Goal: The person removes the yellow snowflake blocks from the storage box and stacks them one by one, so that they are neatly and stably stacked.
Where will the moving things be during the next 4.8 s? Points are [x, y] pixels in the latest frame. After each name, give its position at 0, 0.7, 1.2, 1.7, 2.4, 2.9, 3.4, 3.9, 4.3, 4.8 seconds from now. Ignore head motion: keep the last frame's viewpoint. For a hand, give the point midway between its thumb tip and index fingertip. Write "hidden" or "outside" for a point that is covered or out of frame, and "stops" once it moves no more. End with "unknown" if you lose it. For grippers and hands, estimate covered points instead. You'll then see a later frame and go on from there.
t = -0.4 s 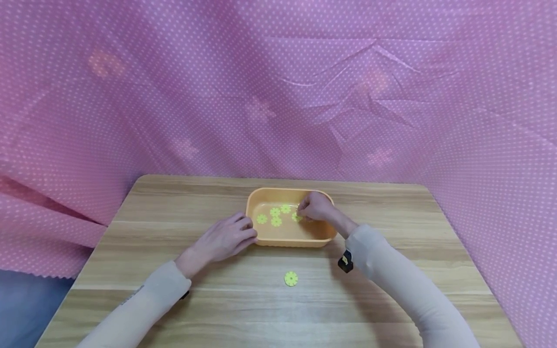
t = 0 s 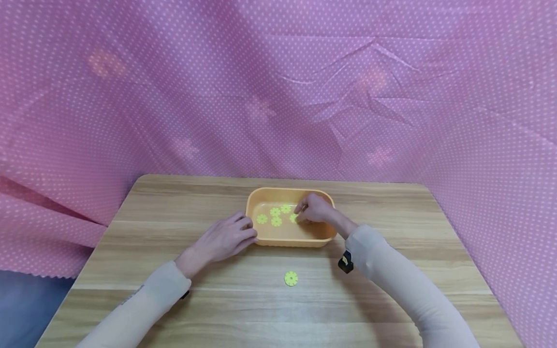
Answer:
yellow snowflake block: [294, 218] [294, 218] [294, 217] [293, 215] [293, 209] [297, 209] [301, 218] [305, 226] [306, 237] [301, 254]
right hand: [293, 217] [291, 219] [292, 217] [292, 214] [292, 207] [297, 208] [303, 216] [306, 225] [307, 236] [303, 253]

